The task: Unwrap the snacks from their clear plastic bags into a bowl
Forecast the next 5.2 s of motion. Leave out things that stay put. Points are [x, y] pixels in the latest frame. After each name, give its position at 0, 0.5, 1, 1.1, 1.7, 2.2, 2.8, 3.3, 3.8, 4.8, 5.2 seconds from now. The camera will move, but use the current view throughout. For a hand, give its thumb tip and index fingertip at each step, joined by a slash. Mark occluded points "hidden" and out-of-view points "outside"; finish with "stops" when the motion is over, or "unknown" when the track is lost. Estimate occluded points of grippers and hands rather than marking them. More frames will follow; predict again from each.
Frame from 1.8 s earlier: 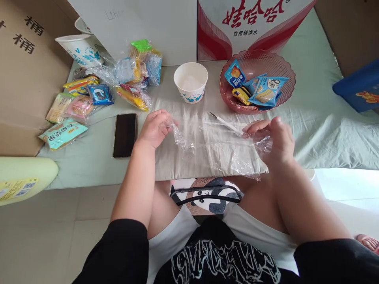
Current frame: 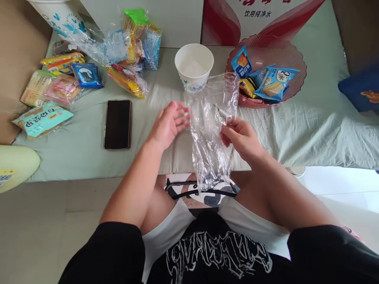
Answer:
clear plastic wrap: [212, 130] [210, 117] [210, 119] [210, 117] [215, 119] [215, 122] [214, 137] [211, 130] [210, 135] [213, 125] [208, 130]
left hand: [174, 96]/[184, 103] [201, 117]/[194, 116] [203, 114]/[196, 118] [196, 108]/[189, 114] [201, 116]/[193, 112] [205, 120]/[203, 118] [200, 115]/[193, 120] [192, 112]/[188, 113] [201, 118]/[199, 116] [203, 117]/[190, 112] [206, 121]/[198, 121]
right hand: [218, 129]/[224, 130] [222, 125]/[223, 125] [221, 128]/[221, 127] [222, 126]/[223, 126] [226, 120]/[229, 123] [223, 123]/[226, 124] [241, 121]/[235, 133] [235, 121]/[234, 111] [227, 125]/[231, 124] [222, 123]/[227, 124] [220, 123]/[225, 124]

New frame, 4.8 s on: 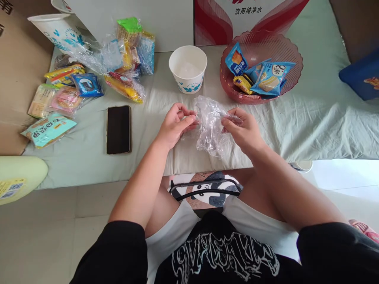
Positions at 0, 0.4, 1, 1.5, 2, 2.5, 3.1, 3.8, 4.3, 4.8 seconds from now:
clear plastic wrap: [210, 125] [205, 130] [210, 129] [206, 133] [204, 130] [211, 124] [211, 114] [210, 127] [193, 51] hidden
left hand: [199, 116]/[187, 113] [202, 121]/[195, 122] [188, 104]/[192, 107] [198, 124]/[192, 106] [200, 123]/[200, 118] [195, 117]/[191, 117] [188, 112]/[178, 104] [207, 138]/[203, 134] [178, 118]/[178, 117] [172, 121]/[173, 122]
right hand: [219, 122]/[225, 122] [217, 122]/[222, 123] [224, 120]/[228, 117] [220, 124]/[224, 108] [211, 126]/[219, 123] [221, 113]/[224, 115] [219, 116]/[227, 113] [203, 134]/[212, 114] [194, 69]/[194, 63] [148, 56]/[154, 53]

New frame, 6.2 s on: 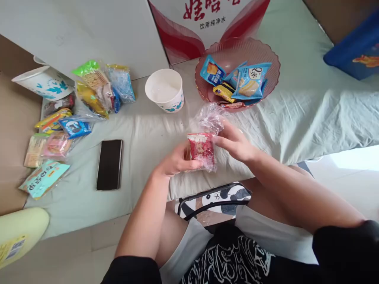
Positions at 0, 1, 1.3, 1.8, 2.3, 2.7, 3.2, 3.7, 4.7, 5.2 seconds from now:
clear plastic wrap: [204, 139] [183, 129] [178, 127] [154, 118] [160, 125] [176, 142] [175, 144] [179, 146] [183, 162] [180, 159]
red and yellow snack packets: [201, 150] [182, 131] [176, 126] [153, 118] [158, 125] [175, 144] [178, 147] [179, 149] [185, 162] [184, 155]
white utility knife: hidden [205, 128] [192, 146] [187, 151] [210, 126] [208, 141] stops
right hand: [209, 139]/[202, 120] [212, 137]/[211, 136] [192, 152]/[195, 150] [193, 155]/[195, 158] [213, 131]/[212, 125] [190, 162]/[182, 140] [199, 146]/[194, 149] [204, 144]/[200, 145] [195, 171]/[180, 153] [201, 162]/[182, 148]

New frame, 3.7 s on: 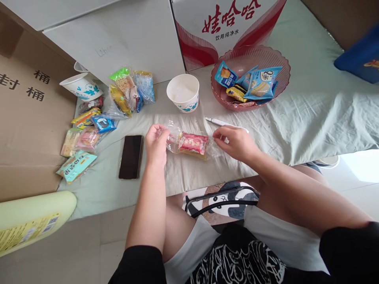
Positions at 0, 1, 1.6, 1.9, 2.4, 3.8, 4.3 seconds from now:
clear plastic wrap: [191, 143] [194, 159] [191, 156] [187, 161] [191, 164] [222, 156] [210, 152]
red and yellow snack packets: [192, 144] [198, 156] [197, 150] [198, 151] [210, 133] [238, 92] [238, 92]
left hand: [170, 131]/[163, 129] [191, 154]/[190, 146] [187, 142]/[183, 146] [183, 138]/[178, 144] [171, 136]/[169, 140] [180, 152]/[175, 134] [171, 141]/[163, 129]
right hand: [217, 139]/[213, 140] [208, 163]/[195, 146] [213, 156]/[195, 142] [207, 158]/[194, 140] [216, 138]/[209, 129] [227, 116]/[236, 118] [226, 121]/[235, 120]

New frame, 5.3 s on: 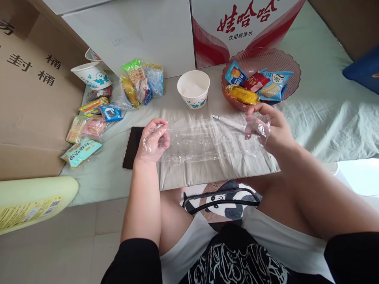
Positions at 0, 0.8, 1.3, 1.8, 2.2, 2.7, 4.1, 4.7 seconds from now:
clear plastic wrap: [207, 144] [216, 137] [224, 176] [208, 136] [213, 156] [209, 154] [214, 126] [213, 133]
left hand: [169, 126]/[165, 125] [159, 134]/[156, 123] [179, 135]/[178, 119] [206, 136]/[200, 138] [207, 143]/[205, 135] [183, 132]/[192, 137] [186, 129]/[180, 122] [211, 129]/[208, 121]
right hand: [240, 116]/[248, 116] [267, 103]/[256, 107] [213, 169]/[213, 162] [213, 142]/[219, 140] [216, 136]/[218, 134] [217, 137]/[218, 124] [225, 129]/[231, 123] [215, 136]/[223, 125]

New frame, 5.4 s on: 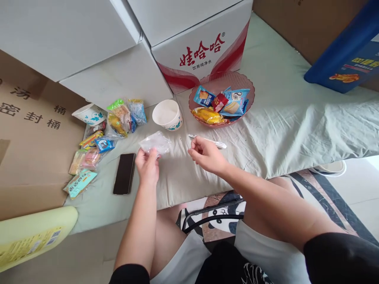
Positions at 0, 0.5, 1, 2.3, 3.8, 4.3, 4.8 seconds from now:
clear plastic wrap: [154, 144] [172, 108] [170, 117] hidden hidden hidden hidden
white utility knife: [211, 142] [211, 142] [211, 142] [211, 142] [211, 142] [204, 139] [189, 150]
plastic-wrapped pale blue snack bundle: [137, 111] [137, 111] hidden [115, 99] [193, 151] [167, 150] [176, 147]
left hand: [158, 148]/[152, 148] [168, 117]/[167, 111] [171, 115]/[172, 109] [108, 93]/[106, 96] [191, 160]/[187, 144] [165, 152]/[156, 151] [168, 152]/[161, 152]
right hand: [189, 151]/[193, 151] [187, 161]/[184, 161] [188, 162]/[185, 162] [186, 166]/[182, 166] [193, 152]/[193, 138] [209, 145]/[208, 142] [191, 156]/[192, 161]

